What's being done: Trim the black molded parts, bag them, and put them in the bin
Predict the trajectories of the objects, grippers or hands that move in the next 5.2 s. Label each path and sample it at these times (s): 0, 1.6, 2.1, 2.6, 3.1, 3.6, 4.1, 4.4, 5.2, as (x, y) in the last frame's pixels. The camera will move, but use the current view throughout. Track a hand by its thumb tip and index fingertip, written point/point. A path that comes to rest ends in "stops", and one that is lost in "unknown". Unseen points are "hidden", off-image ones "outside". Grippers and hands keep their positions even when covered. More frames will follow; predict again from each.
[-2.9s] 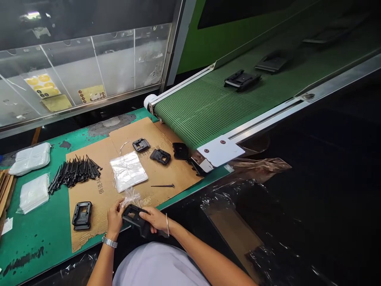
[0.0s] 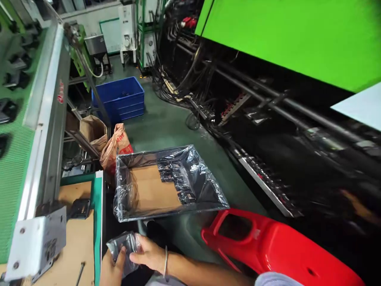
black molded plastic part: (125, 251) (166, 182) hidden hidden hidden hidden hidden hidden hidden
clear plastic bag: (124, 249) (166, 182) hidden hidden hidden hidden hidden hidden hidden
black molded plastic part: (80, 208) (80, 208) (90, 207) outside outside outside outside outside outside
thin black trimming stick: (80, 274) (80, 274) (80, 274) (80, 274) (77, 284) outside outside outside outside
right hand: (128, 257)/(128, 249) (152, 178)/(152, 178) (87, 206)/(91, 209) outside outside outside outside outside outside

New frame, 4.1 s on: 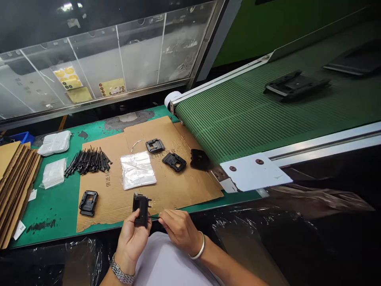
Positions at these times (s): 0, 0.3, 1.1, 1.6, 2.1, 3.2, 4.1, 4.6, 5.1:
black molded plastic part: (141, 211) (141, 217) (155, 226) (157, 227) (165, 245) (160, 243) (153, 234) (147, 227) (151, 241)
thin black trimming stick: (162, 218) (162, 231) (172, 223) (180, 252) (173, 213) (184, 233) (165, 215) (172, 224) (160, 203)
left hand: (139, 210)/(139, 206) (139, 216)/(139, 213) (153, 225)/(152, 226) (158, 223)/(155, 222) (164, 233)/(162, 235) (156, 235)/(158, 224) (148, 215)/(148, 208) (142, 210)/(138, 202) (144, 215)/(144, 202)
right hand: (160, 218)/(162, 226) (163, 228)/(166, 237) (172, 221)/(177, 229) (184, 242)/(192, 247) (175, 216)/(182, 227) (179, 239)/(175, 240) (164, 217)/(170, 224) (172, 230)/(181, 242) (164, 204)/(170, 216)

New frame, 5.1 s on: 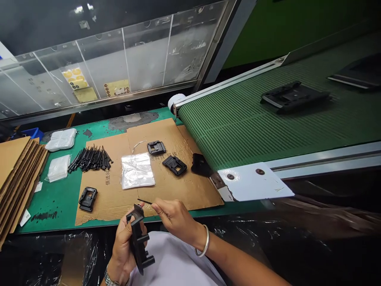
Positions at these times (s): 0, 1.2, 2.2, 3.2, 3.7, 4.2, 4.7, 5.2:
black molded plastic part: (139, 239) (134, 215) (151, 195) (151, 195) (151, 195) (151, 195) (151, 195) (155, 202)
clear plastic bag: hidden hidden hidden (144, 180) (143, 199) (171, 196) (151, 209) (134, 202)
thin black trimming stick: (152, 203) (181, 192) stops
left hand: (135, 214)/(138, 202) (137, 212)/(138, 209) (126, 184)/(130, 179) (132, 173)/(135, 167) (138, 187)/(138, 193) (158, 206)/(156, 210) (143, 204)/(138, 200) (124, 198)/(127, 195)
right hand: (154, 205)/(160, 218) (150, 224)/(148, 203) (132, 177)/(132, 180) (139, 171)/(140, 178) (142, 196)/(147, 202) (152, 211)/(163, 216) (157, 197)/(160, 203) (157, 204)/(160, 202)

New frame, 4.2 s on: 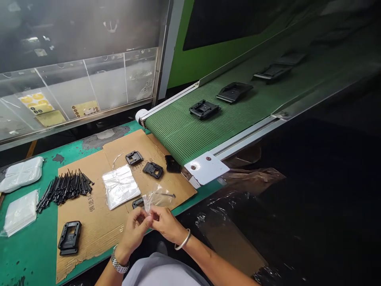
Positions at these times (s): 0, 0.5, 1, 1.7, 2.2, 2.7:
black molded plastic part: (139, 204) (139, 204) (143, 212) (145, 232) (135, 222) (143, 217)
clear plastic bag: (156, 200) (142, 220) (124, 221) (133, 217) (131, 218) (145, 217)
left hand: (148, 214)/(146, 219) (133, 219)/(128, 216) (113, 220)/(115, 216) (130, 220)/(130, 217) (139, 220)/(141, 217) (178, 241)/(183, 240)
right hand: (143, 221)/(153, 222) (144, 206)/(148, 211) (146, 213)/(148, 210) (152, 228)/(153, 228) (146, 226)/(144, 224) unknown

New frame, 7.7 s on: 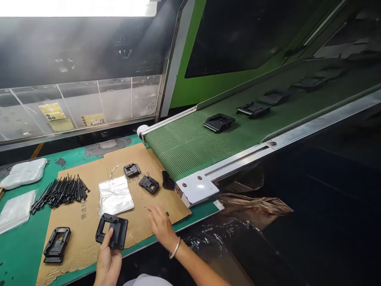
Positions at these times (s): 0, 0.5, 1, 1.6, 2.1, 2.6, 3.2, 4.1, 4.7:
black molded plastic part: (112, 231) (105, 224) (104, 232) (105, 252) (117, 263) (122, 268) (121, 262) (129, 285) (124, 263)
thin black trimming stick: (156, 211) (140, 216) (131, 236) (130, 268) (134, 238) (138, 257) (136, 267) (132, 252) (148, 246)
left hand: (116, 230)/(113, 225) (107, 223)/(106, 221) (105, 230)/(104, 226) (105, 248)/(104, 245) (117, 259)/(115, 253) (124, 255)/(122, 236) (120, 249)/(115, 230) (122, 273)/(120, 254) (117, 251)/(119, 238)
right hand: (149, 218)/(145, 212) (138, 214)/(137, 222) (128, 235)/(131, 248) (128, 263)/(136, 278) (131, 237)/(140, 248) (135, 254)/(143, 265) (137, 260)/(147, 273) (136, 247)/(146, 255) (146, 260)/(141, 260)

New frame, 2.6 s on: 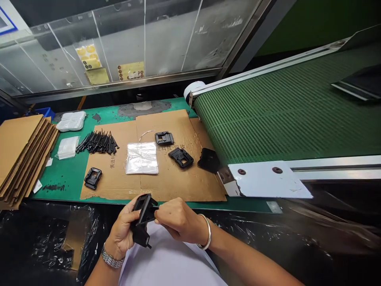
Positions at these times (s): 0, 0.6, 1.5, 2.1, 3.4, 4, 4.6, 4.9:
black molded plastic part: (142, 220) (142, 215) (147, 237) (145, 219) (133, 216) (135, 222) (120, 210) (120, 205)
thin black trimming stick: (158, 216) (156, 223) (155, 213) (174, 216) (150, 238) (150, 202) (179, 179) (181, 178)
left hand: (146, 211)/(146, 195) (143, 206)/(140, 188) (142, 224)/(143, 209) (140, 207)/(143, 196) (132, 197)/(135, 188) (128, 204)/(129, 187) (128, 202)/(135, 188) (130, 196)/(137, 189)
right hand: (157, 216)/(164, 227) (159, 222)/(166, 235) (160, 213)/(170, 223) (171, 230)/(162, 224) (156, 236)/(166, 240) (150, 204)/(157, 216) (179, 181)/(179, 183) (172, 183)/(172, 178)

